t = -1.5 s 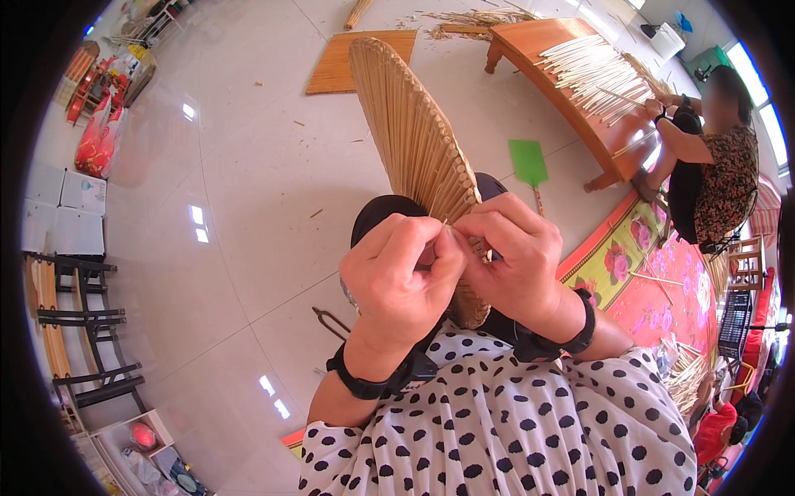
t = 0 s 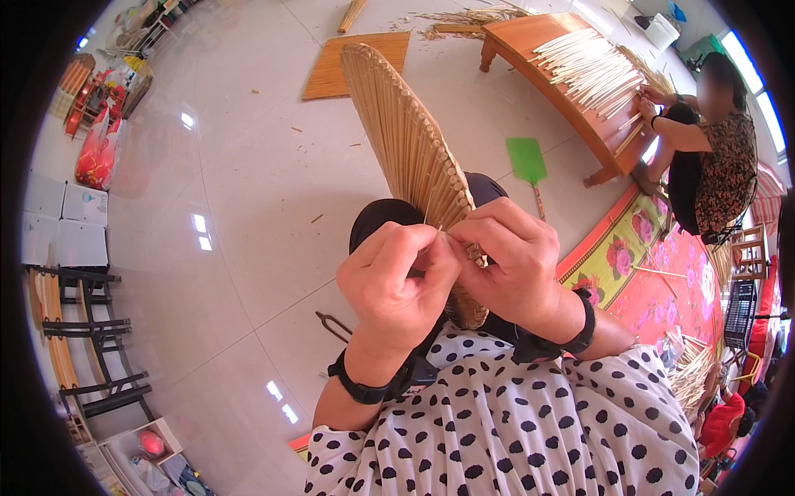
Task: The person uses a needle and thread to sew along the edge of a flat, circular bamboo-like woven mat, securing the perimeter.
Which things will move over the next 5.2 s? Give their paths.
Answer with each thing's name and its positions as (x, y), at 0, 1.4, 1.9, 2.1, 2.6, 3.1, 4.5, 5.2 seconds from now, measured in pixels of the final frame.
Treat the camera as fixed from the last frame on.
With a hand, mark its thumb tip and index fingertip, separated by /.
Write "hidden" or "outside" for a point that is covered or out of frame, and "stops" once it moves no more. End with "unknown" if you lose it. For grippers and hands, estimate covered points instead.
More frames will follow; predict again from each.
sewing needle: (446, 233) (443, 228) (475, 198) (436, 226) (445, 233) stops
thin pale thread: (440, 227) (436, 211) (433, 217) stops
right hand: (450, 238)/(459, 236) (448, 231)/(454, 215) (465, 203)/(475, 201) (450, 235)/(456, 225) (447, 240)/(454, 236) stops

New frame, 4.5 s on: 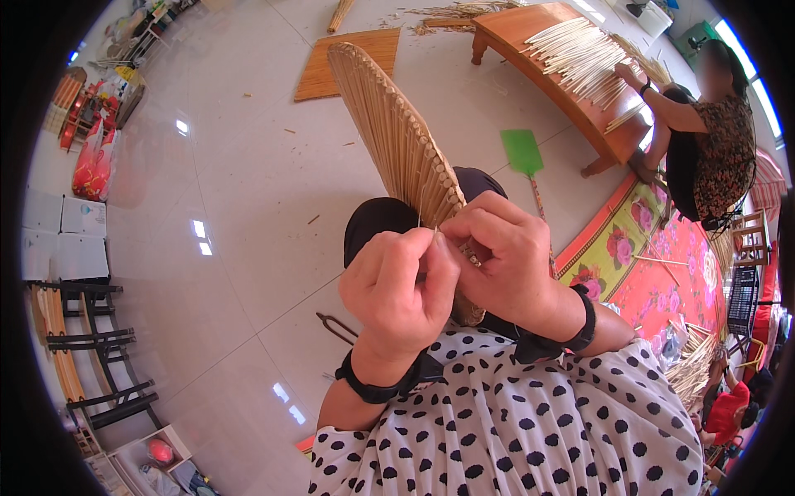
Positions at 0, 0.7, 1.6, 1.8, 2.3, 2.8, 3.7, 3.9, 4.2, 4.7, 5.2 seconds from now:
thin pale thread: (420, 216) (420, 214) (418, 212) (419, 213) (422, 213) (430, 223) (435, 225) (436, 226) (432, 218) (436, 223) (438, 225)

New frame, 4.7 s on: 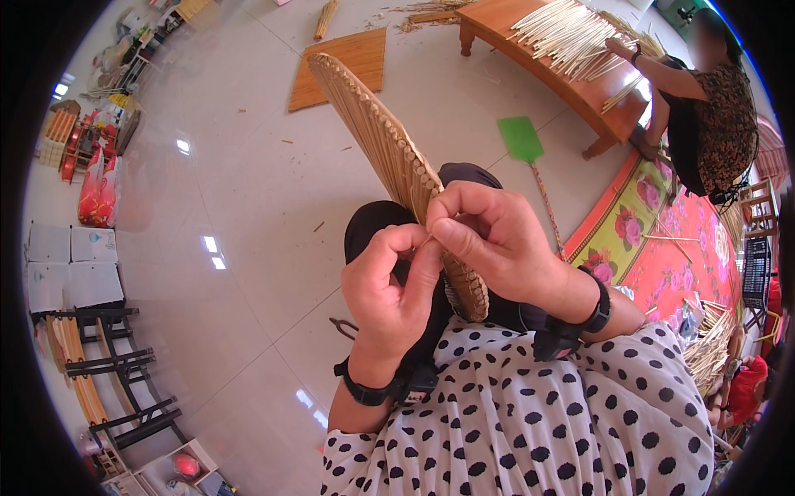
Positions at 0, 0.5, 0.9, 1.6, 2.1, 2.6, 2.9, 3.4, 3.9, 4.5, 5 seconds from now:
sewing needle: (431, 234) (431, 234) (425, 254) (434, 241) (428, 242) (403, 238) (424, 207) (422, 217) (410, 242) (420, 239) (428, 225)
thin pale thread: (425, 227) (426, 229) (413, 220) (405, 217) (385, 225) (377, 237) (405, 207) (405, 218) (401, 243) (408, 231) (427, 223)
left hand: (431, 239)/(425, 239) (432, 240)/(425, 239) (408, 241)/(405, 238) (374, 245)/(385, 233) (321, 239)/(351, 224) (258, 289)/(297, 225) (325, 237)/(328, 211) (373, 217)/(392, 197) (372, 246)/(374, 250) (360, 269)/(378, 240) (318, 276)/(383, 178)
right hand: (432, 224)/(430, 231) (436, 215)/(426, 234) (434, 234)/(436, 236) (446, 248)/(449, 242) (439, 252)/(444, 246) (424, 251)/(426, 240) (444, 225)/(444, 220) (436, 231)/(439, 223) (430, 247)/(433, 237) (432, 241)/(442, 233) (440, 232)/(434, 207)

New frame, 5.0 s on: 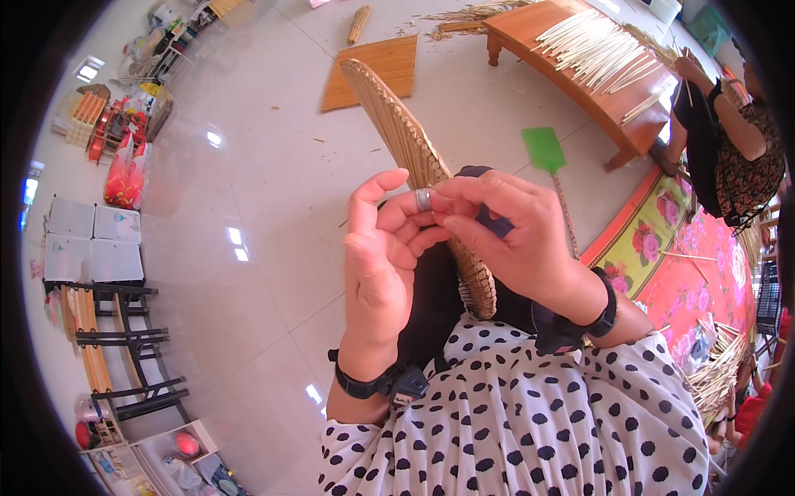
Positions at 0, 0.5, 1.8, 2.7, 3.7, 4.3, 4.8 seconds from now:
sewing needle: (439, 215) (445, 213) (446, 223) (445, 220) (444, 224) (442, 226) (445, 247)
thin pale thread: (436, 211) (444, 208) (440, 216) (438, 212) (426, 200) (423, 194) (427, 199)
left hand: (335, 240)/(400, 171) (438, 225)/(434, 192) (439, 221)/(429, 221) (440, 221)/(429, 222) (435, 223)/(427, 223) stops
right hand: (449, 221)/(444, 198) (451, 216)/(454, 209) (445, 236)/(449, 224) (446, 234)/(448, 221) (444, 237)/(445, 225) (444, 237)/(443, 226) (449, 230)/(447, 216)

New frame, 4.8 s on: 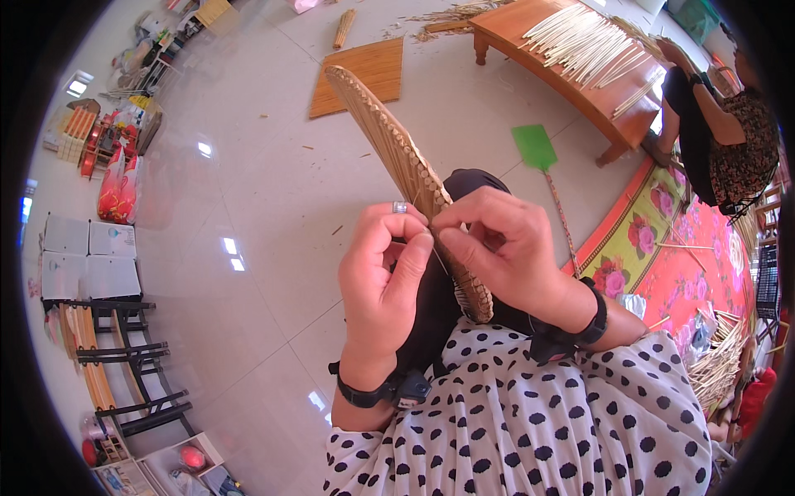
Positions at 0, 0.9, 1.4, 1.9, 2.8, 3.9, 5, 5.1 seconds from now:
round woven bamboo mat: (416, 176) (416, 176) (416, 176) (416, 176) (416, 176) (400, 182) (391, 169) (391, 168)
sewing needle: (439, 255) (444, 242) (439, 240) (447, 243) (449, 238) (357, 180) (415, 187) (421, 184)
thin pale thread: (419, 207) (439, 234) (435, 234) (444, 238) (447, 233) (400, 202) (420, 174) (425, 175)
left hand: (426, 233)/(422, 236) (445, 249)/(441, 247) (439, 241)/(445, 246) (455, 254)/(445, 251) (455, 255)/(446, 250) (370, 200)/(377, 198) (411, 189)/(407, 185) (416, 186)/(410, 180)
right hand: (442, 238)/(440, 224) (442, 230)/(442, 231) (444, 233)/(441, 229) (443, 225)/(442, 234) (447, 217)/(441, 227) (450, 219)/(458, 172) (454, 213)/(460, 178) (455, 213)/(459, 183)

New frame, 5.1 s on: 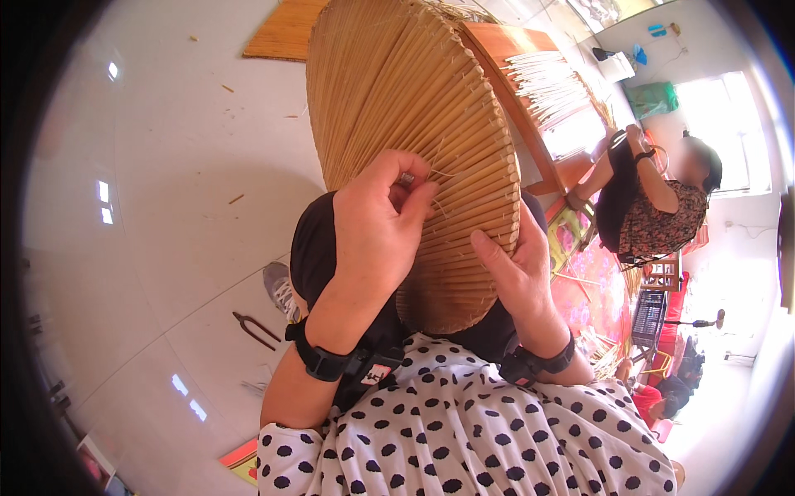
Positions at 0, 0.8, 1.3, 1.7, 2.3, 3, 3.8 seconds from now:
round woven bamboo mat: (414, 153) (440, 176) (429, 177) (414, 164) (406, 148) (402, 145) (420, 155)
sewing needle: (435, 184) (486, 180) (479, 173) (471, 165) (453, 158) (451, 165) (457, 182)
thin pale thread: (445, 175) (492, 182) (493, 180) (483, 165) (459, 150) (458, 152) (463, 171)
left hand: (428, 183)/(423, 174) (476, 191)/(480, 187) (466, 184)/(473, 181) (458, 175)/(464, 166) (418, 176)/(439, 159) (433, 180)/(440, 166) (449, 199)/(451, 180)
right hand: (473, 231)/(476, 196) (520, 214)/(511, 198) (519, 194)/(503, 180) (509, 186)/(492, 171) (504, 178)/(488, 164) (508, 176)/(488, 162) (512, 188)/(492, 173)

